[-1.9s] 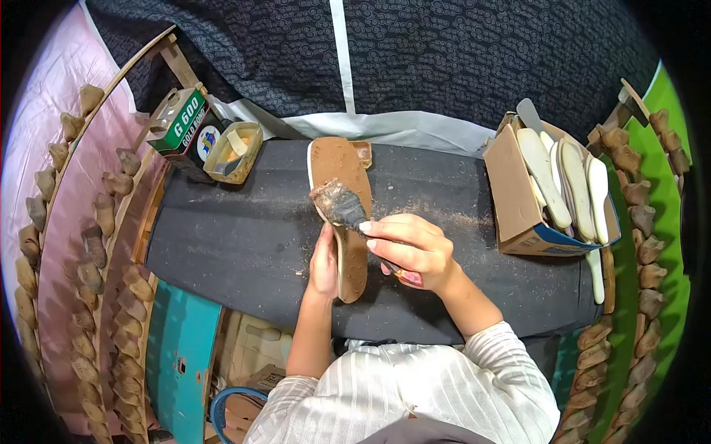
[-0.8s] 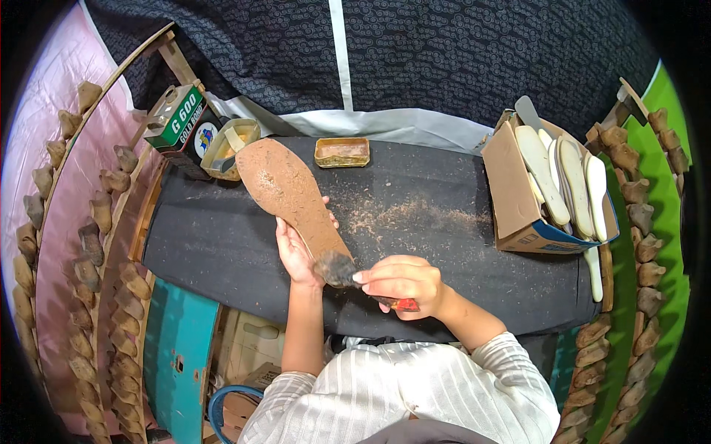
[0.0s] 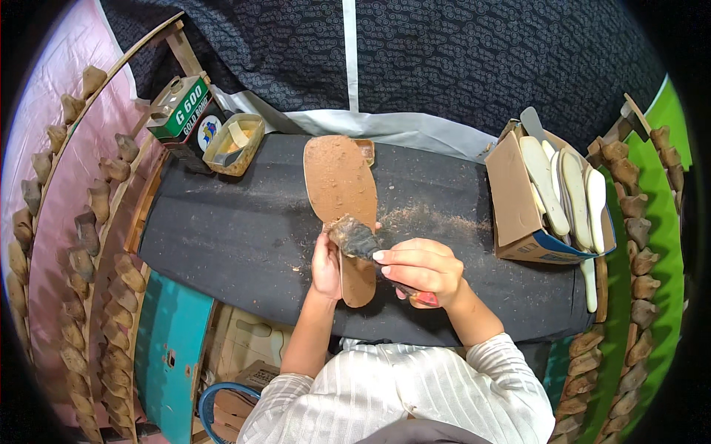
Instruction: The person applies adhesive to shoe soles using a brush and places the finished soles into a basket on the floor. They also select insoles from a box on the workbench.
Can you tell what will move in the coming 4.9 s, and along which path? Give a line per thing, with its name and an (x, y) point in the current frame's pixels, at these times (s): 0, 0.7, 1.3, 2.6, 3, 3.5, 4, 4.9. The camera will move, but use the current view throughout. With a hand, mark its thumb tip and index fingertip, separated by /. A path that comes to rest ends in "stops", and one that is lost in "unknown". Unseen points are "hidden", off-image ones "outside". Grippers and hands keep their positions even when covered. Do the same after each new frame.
brown shoe sole: (348, 220) (345, 223) (319, 217) (284, 231) (301, 228) (336, 237) (322, 265) outside
red-handled glue brush: (380, 260) (382, 227) (374, 277) (364, 153) (366, 157) (355, 153) stops
left hand: (320, 227)/(355, 211) (320, 224)/(351, 208) (297, 219)/(330, 199) (265, 239)/(291, 214) (275, 235)/(306, 209) (312, 240)/(331, 224) (319, 279)/(303, 257) outside
right hand: (390, 284)/(390, 268) (388, 252)/(388, 234) (380, 302)/(379, 284) (376, 157)/(365, 148) (383, 178)/(373, 160) (358, 237)/(352, 222) (335, 266)/(330, 251) (274, 438)/(268, 432)

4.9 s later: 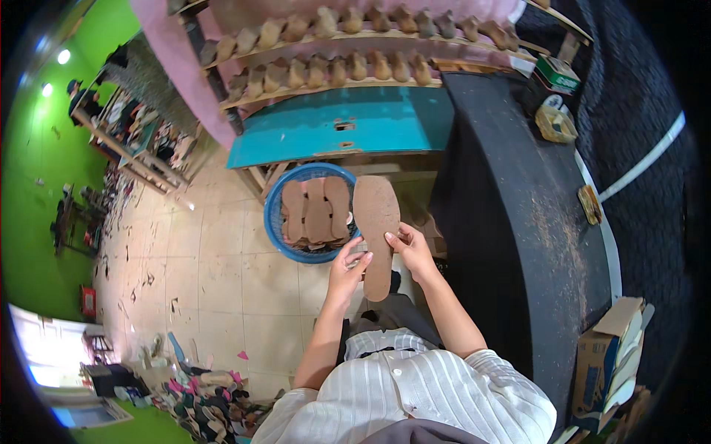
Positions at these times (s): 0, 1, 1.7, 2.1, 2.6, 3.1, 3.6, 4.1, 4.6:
brown shoe sole: (378, 235) (301, 182) (309, 190) (307, 190) (314, 183) (314, 183) (314, 183) (314, 183) hidden
left hand: (370, 254)/(360, 238) (292, 196)/(281, 194) (302, 214)/(292, 200) (303, 219)/(304, 197) (305, 208)/(303, 199) (306, 230)/(306, 227) (354, 254)/(356, 249) (473, 341)/(473, 338) (528, 364)/(530, 356)
right hand: (386, 234)/(383, 227) (328, 205)/(332, 178) (336, 200)/(331, 184) (334, 201)/(332, 185) (335, 201)/(336, 199) (358, 229)/(360, 231) (403, 311)/(399, 319) (489, 397)/(480, 404) (548, 415)/(547, 416)

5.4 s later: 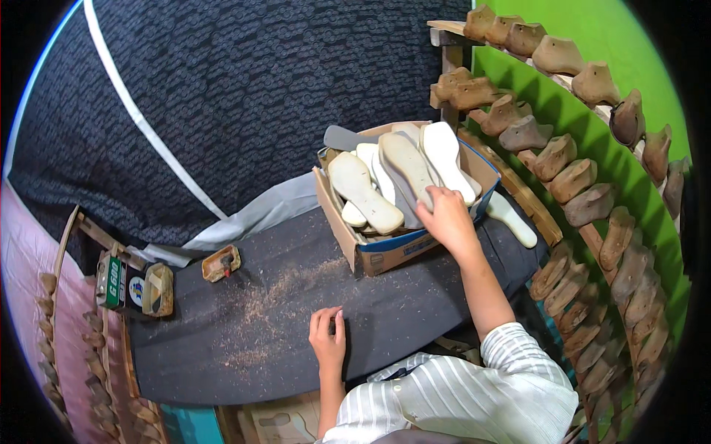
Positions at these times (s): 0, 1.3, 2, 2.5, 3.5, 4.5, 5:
red-handled glue brush: (227, 264) (227, 264) (228, 260) (227, 260) (187, 305) (184, 307) (184, 313)
pink printed insole with cream back: (410, 169) (228, 364) (190, 358) (187, 357) (194, 337) (199, 340) (201, 340)
left hand: (338, 314)/(338, 310) (219, 368)/(226, 353) (186, 359)/(193, 351) (178, 363)/(191, 349) (178, 339)/(201, 332) (182, 342)/(205, 335) (184, 342)/(205, 334)
right hand: (420, 202)/(430, 193) (283, 365)/(278, 368) (227, 260)/(230, 257) (223, 256)/(229, 253) (193, 316)/(191, 307) stops

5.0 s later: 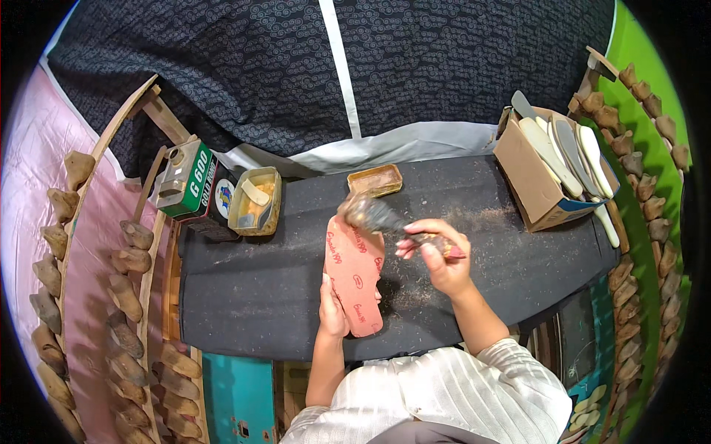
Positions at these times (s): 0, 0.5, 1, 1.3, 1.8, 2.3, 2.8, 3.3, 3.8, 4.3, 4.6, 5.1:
red-handled glue brush: (400, 229) (377, 255) (386, 254) (421, 219) (405, 236) (399, 247) (380, 274) (382, 280) (383, 260) (397, 237) (413, 262) (400, 280)
pink printed insole with cream back: (355, 273) (354, 270) (352, 268) (342, 271) (344, 272) (345, 271) (344, 264) (343, 263) (344, 262) (346, 266) (338, 266) (333, 258)
left hand: (322, 275)/(359, 265) (319, 272)/(356, 261) (316, 272)/(352, 259) (307, 273)/(348, 263) (307, 273)/(349, 264) (306, 275)/(349, 264) (312, 267)/(342, 249) (315, 267)/(338, 247) (313, 267)/(343, 248) (313, 271)/(351, 254) (306, 270)/(345, 254) (304, 267)/(324, 244)
right hand: (424, 240)/(412, 225) (403, 269)/(390, 253) (409, 269)/(396, 252) (433, 231)/(423, 218) (416, 249)/(405, 236) (411, 253)/(398, 239) (389, 277)/(378, 262) (391, 281)/(379, 271) (394, 276)/(382, 264) (414, 251)/(400, 241) (423, 260)/(408, 252) (406, 275)/(391, 271)

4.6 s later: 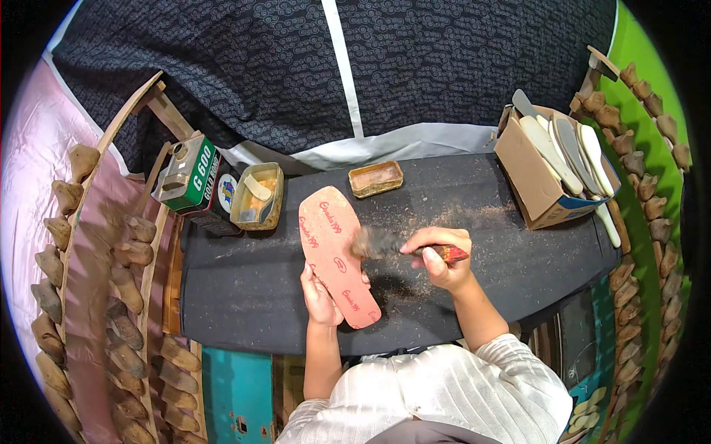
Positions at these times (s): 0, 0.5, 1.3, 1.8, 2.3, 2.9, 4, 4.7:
red-handled glue brush: (408, 248) (392, 264) (381, 296) (379, 275) (390, 273) (389, 172) (378, 258) (382, 283)
pink printed insole with cream back: (338, 260) (333, 252) (317, 253) (321, 255) (311, 259) (314, 263) (320, 240) (313, 246)
left hand: (306, 263)/(345, 248) (304, 260)/(325, 238) (287, 263)/(321, 239) (290, 265)/(318, 241) (278, 271)/(308, 241) (287, 273)/(315, 246) (292, 260)/(315, 229) (289, 263)/(309, 233)
right hand: (421, 252)/(407, 245) (405, 267)/(390, 264) (392, 298)/(377, 296) (391, 288)/(378, 281) (405, 273)/(392, 271) (384, 162)/(390, 165) (394, 271)/(383, 262) (392, 281)/(382, 279)

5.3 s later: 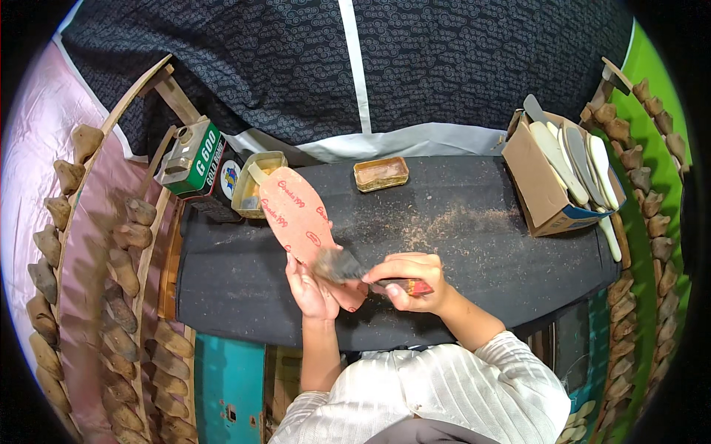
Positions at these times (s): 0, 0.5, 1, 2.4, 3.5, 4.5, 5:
red-handled glue brush: (371, 275) (365, 271) (370, 283) (387, 289) (411, 274) (389, 277) (383, 303)
pink printed insole with cream back: (311, 238) (314, 240) (304, 238) (294, 245) (272, 252) (330, 242) (310, 239)
left hand: (286, 254)/(306, 225) (287, 253)/(309, 224) (281, 253)/(298, 222) (273, 260)/(286, 227) (254, 271)/(264, 232) (300, 257)/(323, 231) (286, 253)/(308, 224)
right hand: (384, 287)/(372, 279) (381, 293)/(368, 282) (389, 302)/(376, 296) (398, 291)/(385, 289) (425, 276)/(413, 276) (401, 281)/(390, 277) (390, 310)/(383, 306)

